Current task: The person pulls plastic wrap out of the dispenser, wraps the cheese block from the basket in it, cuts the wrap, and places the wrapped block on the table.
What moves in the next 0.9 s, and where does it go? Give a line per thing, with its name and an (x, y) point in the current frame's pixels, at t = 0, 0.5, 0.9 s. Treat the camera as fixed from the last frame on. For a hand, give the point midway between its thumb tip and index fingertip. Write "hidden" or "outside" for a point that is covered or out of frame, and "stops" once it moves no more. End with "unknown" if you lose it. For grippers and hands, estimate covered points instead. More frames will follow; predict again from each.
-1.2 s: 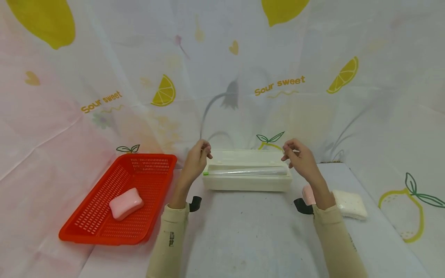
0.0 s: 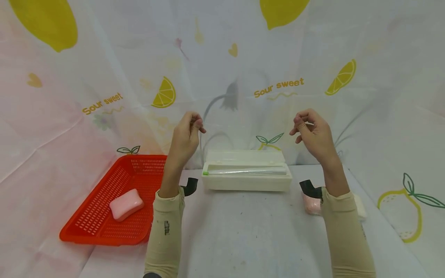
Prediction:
clear plastic wrap sheet: (247, 148) (247, 144) (248, 139)
left hand: (197, 121) (193, 112) (187, 107)
right hand: (291, 120) (297, 108) (301, 99)

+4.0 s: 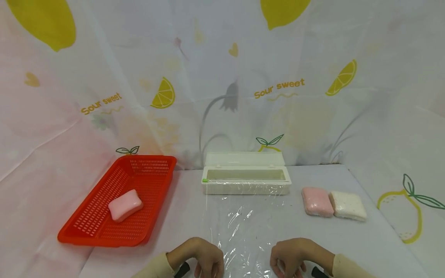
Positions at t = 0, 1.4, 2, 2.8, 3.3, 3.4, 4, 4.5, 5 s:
pink cheese block: (125, 205) (125, 205) (127, 207) (127, 207) (127, 206) (127, 206) (127, 205) (132, 192) (146, 186)
left hand: outside (145, 186) (133, 202) (128, 205) (132, 203) (131, 204) (130, 202) (131, 191) (145, 185)

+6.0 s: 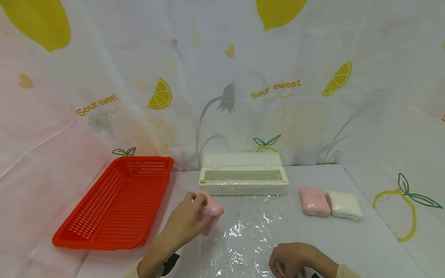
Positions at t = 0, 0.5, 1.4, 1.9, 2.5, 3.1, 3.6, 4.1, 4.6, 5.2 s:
pink cheese block: (208, 212) (231, 227) (246, 239) stops
clear plastic wrap sheet: (241, 237) (244, 237) (244, 234) (243, 234) (243, 234) (243, 235) (244, 232) (245, 226) stops
left hand: (205, 212) (227, 222) (245, 227) (240, 228) (214, 273) outside (206, 277) (209, 244) (211, 238) (210, 225)
right hand: outside outside outside outside outside outside (283, 277) (278, 244) (272, 233) (276, 228)

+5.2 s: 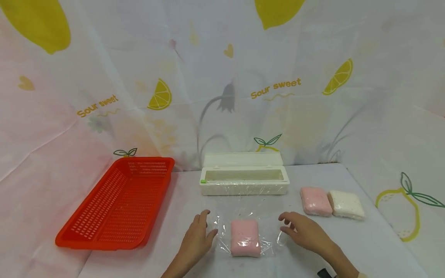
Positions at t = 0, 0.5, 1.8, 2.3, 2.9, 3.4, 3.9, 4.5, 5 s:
pink cheese block: (245, 238) (245, 238) (245, 207) (244, 201) stops
clear plastic wrap sheet: (245, 223) (245, 223) (245, 205) (244, 200) stops
left hand: (211, 225) (229, 252) (231, 201) (233, 194) (202, 181) (205, 181) (204, 182) stops
right hand: (276, 228) (257, 245) (250, 203) (249, 194) (251, 194) (252, 194) (247, 183) (202, 178) (198, 183)

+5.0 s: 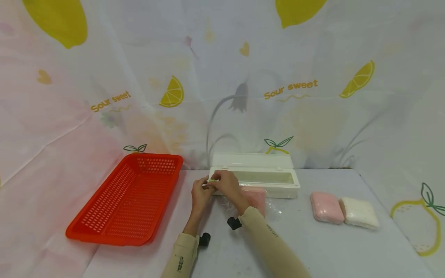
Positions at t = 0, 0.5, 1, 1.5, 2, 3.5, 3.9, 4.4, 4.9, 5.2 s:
green slide cutter: (210, 181) (237, 182) (266, 183) (296, 184) hidden hidden (295, 184) stops
left hand: (209, 182) (211, 182) (211, 181) (212, 182) (216, 187) (221, 191) (220, 196) (228, 208) (234, 213) (234, 214)
right hand: (206, 182) (221, 181) (291, 185) (287, 187) (285, 190) (284, 192) (278, 200) (277, 211) (276, 214) (274, 216)

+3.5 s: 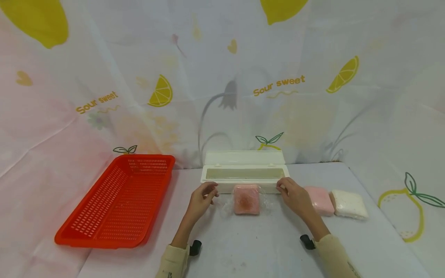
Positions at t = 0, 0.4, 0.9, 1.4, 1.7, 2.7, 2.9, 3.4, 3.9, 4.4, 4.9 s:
pink cheese block: (247, 199) (247, 199) (247, 201) (247, 203) (247, 206) (247, 206) (246, 206) (248, 212) (247, 226) (248, 243) (247, 244)
clear plastic wrap sheet: (247, 198) (246, 199) (247, 201) (247, 203) (247, 206) (247, 206) (246, 206) (247, 212) (247, 226) (247, 242) (246, 241)
left hand: (213, 190) (213, 195) (221, 206) (228, 210) (227, 211) (227, 206) (229, 206) (232, 207) (235, 211) (244, 224) (241, 218)
right hand: (275, 188) (270, 196) (269, 206) (268, 209) (266, 211) (259, 210) (258, 211) (256, 227) (256, 250) (246, 269) (237, 275)

